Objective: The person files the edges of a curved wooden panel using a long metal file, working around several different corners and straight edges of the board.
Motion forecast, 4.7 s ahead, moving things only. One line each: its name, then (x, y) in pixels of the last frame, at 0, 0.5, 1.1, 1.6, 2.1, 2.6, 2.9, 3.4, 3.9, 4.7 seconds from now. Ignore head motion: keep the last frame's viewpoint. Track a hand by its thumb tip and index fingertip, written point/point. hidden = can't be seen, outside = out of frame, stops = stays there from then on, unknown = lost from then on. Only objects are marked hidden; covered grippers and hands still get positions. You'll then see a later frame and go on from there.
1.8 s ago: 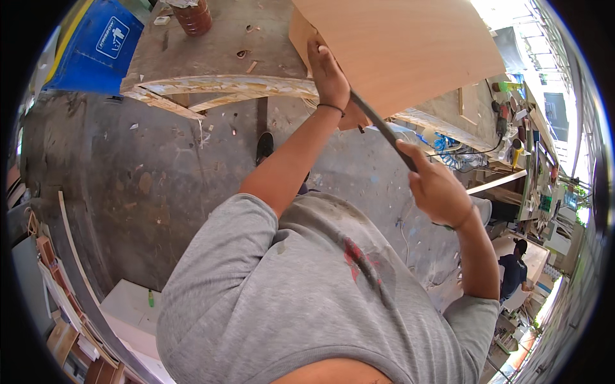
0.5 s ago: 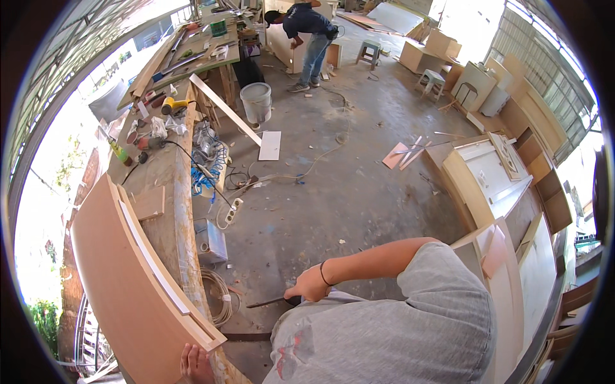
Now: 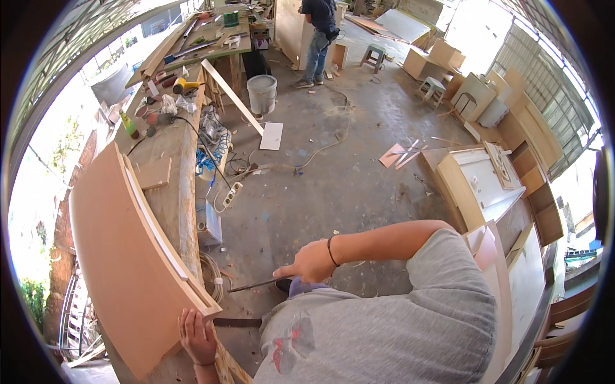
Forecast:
long metal file with green handle: (258, 284) (255, 288) (200, 318) (198, 311) (224, 307) (209, 284) (155, 305) (131, 335) (139, 356) (150, 360)
left hand: (208, 324)/(200, 316) (196, 340)/(183, 339) (153, 300)/(136, 299) (155, 301)/(138, 300) (153, 334)/(141, 349) (170, 342)/(167, 340) (185, 360)/(181, 359) (173, 362)/(176, 363) (181, 369)/(186, 375) (180, 368)/(185, 373)
right hand: (309, 277)/(280, 274) (298, 263)/(272, 269) (209, 287)/(198, 299) (213, 285)/(201, 298) (233, 276)/(216, 289) (203, 242)/(187, 253) (129, 260)/(126, 278) (103, 324)/(107, 336) (116, 355)/(119, 361) (125, 358)/(127, 362)

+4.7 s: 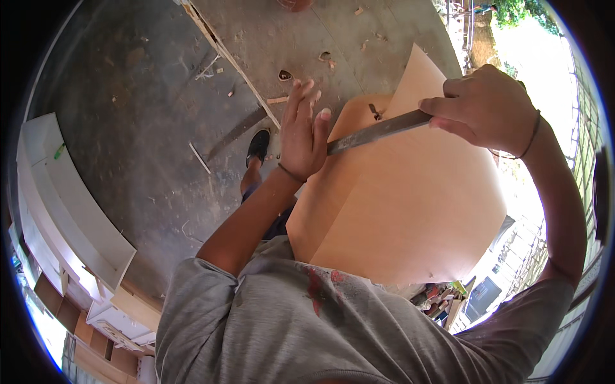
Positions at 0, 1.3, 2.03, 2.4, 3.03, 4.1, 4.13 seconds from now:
long metal file with green handle: (394, 125) (446, 102) (416, 83) (443, 87) (441, 86) (449, 79) (448, 79)
left hand: (329, 112)/(319, 91) (406, 110)/(373, 100) (377, 96)/(377, 89) (403, 77)/(376, 97) (401, 113)/(374, 75) (394, 118)/(391, 102) (394, 118)/(392, 101)
right hand: (448, 121)/(443, 107) (480, 105)/(492, 105) (439, 81)/(463, 81) (479, 89)/(496, 90) (494, 93)/(505, 99) (510, 115)/(510, 128) (510, 115)/(509, 128)

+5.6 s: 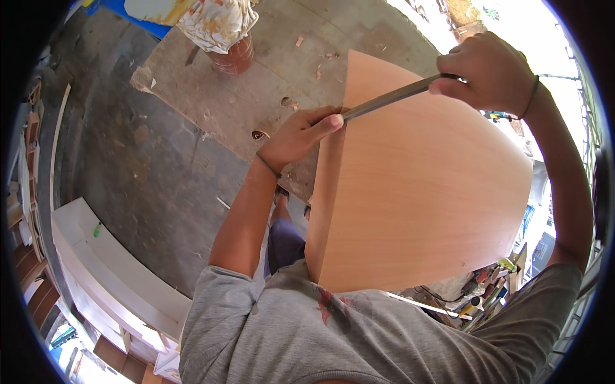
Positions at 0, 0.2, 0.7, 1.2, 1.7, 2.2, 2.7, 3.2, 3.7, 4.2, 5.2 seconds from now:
long metal file with green handle: (399, 94) (386, 93) (394, 88) (383, 97) (471, 173) (428, 279) (428, 281) (419, 304) (385, 317) (362, 332) (405, 347)
curved wooden panel: (418, 182) (418, 182) (418, 182) (418, 182) (422, 187) (434, 192) (430, 210) (423, 225) (427, 216) (432, 221) (406, 266)
left hand: (343, 119)/(351, 115) (333, 120)/(343, 114) (346, 112)/(338, 87) (338, 111)/(323, 86) (342, 106)/(346, 102) (339, 95)/(357, 98) (317, 149)/(334, 153) (291, 168)/(328, 162) (370, 123)/(369, 150) (370, 128)/(374, 162) (389, 278)/(388, 304)
right hand: (433, 82)/(463, 78) (417, 81)/(448, 75) (437, 79)/(470, 80) (418, 86)/(450, 93) (463, 233)/(469, 240) (404, 272)/(403, 273) (405, 275)/(403, 277) (400, 297)/(399, 298) (366, 310)/(365, 310) (338, 320)/(338, 321) (399, 340)/(395, 336)

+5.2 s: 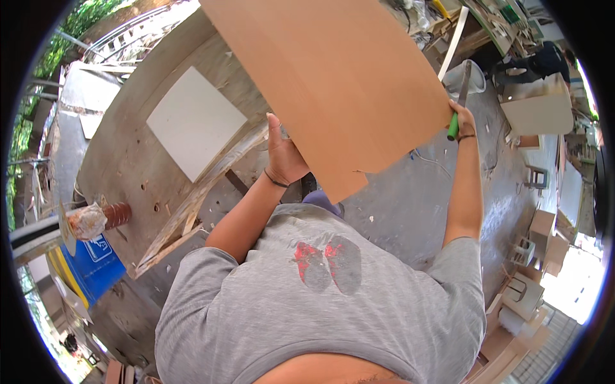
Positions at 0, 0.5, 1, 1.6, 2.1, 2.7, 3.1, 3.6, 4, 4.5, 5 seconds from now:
long metal file with green handle: (463, 93) (450, 99) (447, 44) (471, 103) (450, 103) (365, 65) (326, 53) (289, 46) (289, 50) (296, 52) (339, 62)
curved wooden panel: (341, 77) (326, 53) (326, 29) (330, 31) (337, 33) (341, 32) (330, 25) (322, 21) (320, 19) (312, 15) (325, 22)
left hand: (268, 114)/(323, 111) (305, 100)/(331, 96) (293, 64)/(320, 61) (310, 67)/(322, 62) (333, 81)/(346, 77) (272, 51)/(284, 46) (278, 52)/(292, 49) (261, 39)/(286, 37) (263, 43)/(287, 39) (272, 46)/(292, 43) (292, 32)/(298, 35)
right hand: (449, 99)/(443, 103) (445, 80)/(440, 82) (432, 41)/(427, 44) (447, 113)/(449, 108) (428, 134)/(428, 127) (405, 101)/(393, 75) (361, 70)/(339, 48) (335, 56)/(313, 45) (336, 60)/(313, 48) (339, 64)/(318, 52) (381, 93)/(362, 67)

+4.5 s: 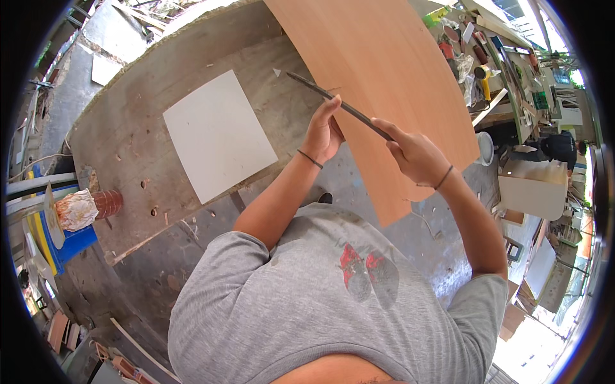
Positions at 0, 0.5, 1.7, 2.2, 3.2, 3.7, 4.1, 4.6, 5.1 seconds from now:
long metal file with green handle: (356, 113) (394, 145) (390, 147) (388, 153) (392, 171) (397, 164) (401, 155) (404, 163) (416, 156)
curved wooden panel: (384, 77) (394, 89) (410, 107) (410, 107) (410, 107) (410, 107) (410, 107) (418, 116) (430, 132)
left hand: (332, 95)/(351, 96) (361, 89)/(359, 88) (343, 104)/(352, 105) (338, 108)/(347, 110) (330, 120)/(338, 120) (371, 141)/(377, 142) (385, 165)/(387, 162) (377, 164)/(380, 160) (386, 186)/(387, 178)
right hand: (393, 147)/(377, 123) (418, 191)/(412, 160) (416, 196)/(410, 164) (413, 198)/(407, 168) (417, 209)/(410, 182) (421, 204)/(414, 178) (421, 200)/(418, 172) (418, 208)/(418, 181) (412, 206)/(415, 193)

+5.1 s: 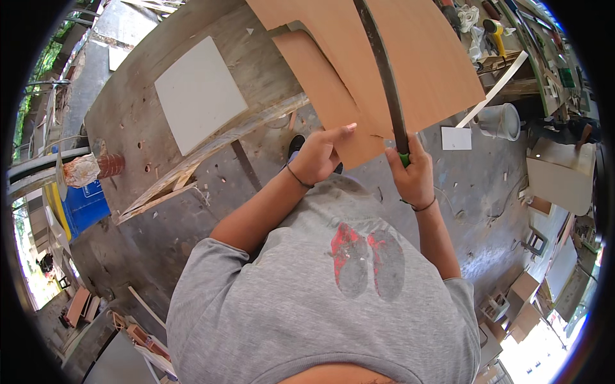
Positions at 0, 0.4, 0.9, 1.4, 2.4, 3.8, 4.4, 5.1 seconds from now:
long metal file with green handle: (390, 88) (383, 91) (389, 79) (392, 82) (396, 102) (385, 105) (358, 104) (353, 110)
curved wooden panel: (394, 53) (396, 52) (386, 54) (382, 60) (396, 64) (395, 79) stops
thin strip of wood veneer: (329, 98) (331, 98) (330, 102) (342, 103) (335, 98) (333, 106) (333, 106) (308, 110)
left hand: (352, 123)/(360, 117) (351, 122)/(363, 120) (340, 112)/(352, 109) (348, 98)/(361, 95) (341, 110)/(347, 106) (403, 134)/(376, 119) (390, 121)/(368, 110) (342, 147)/(334, 120)
right hand: (390, 149)/(395, 134) (385, 148)/(389, 133) (388, 146)/(391, 133) (410, 141)/(405, 131) (421, 166)/(421, 135) (400, 61)/(358, 60) (350, 65)/(322, 70) (342, 70)/(321, 69)

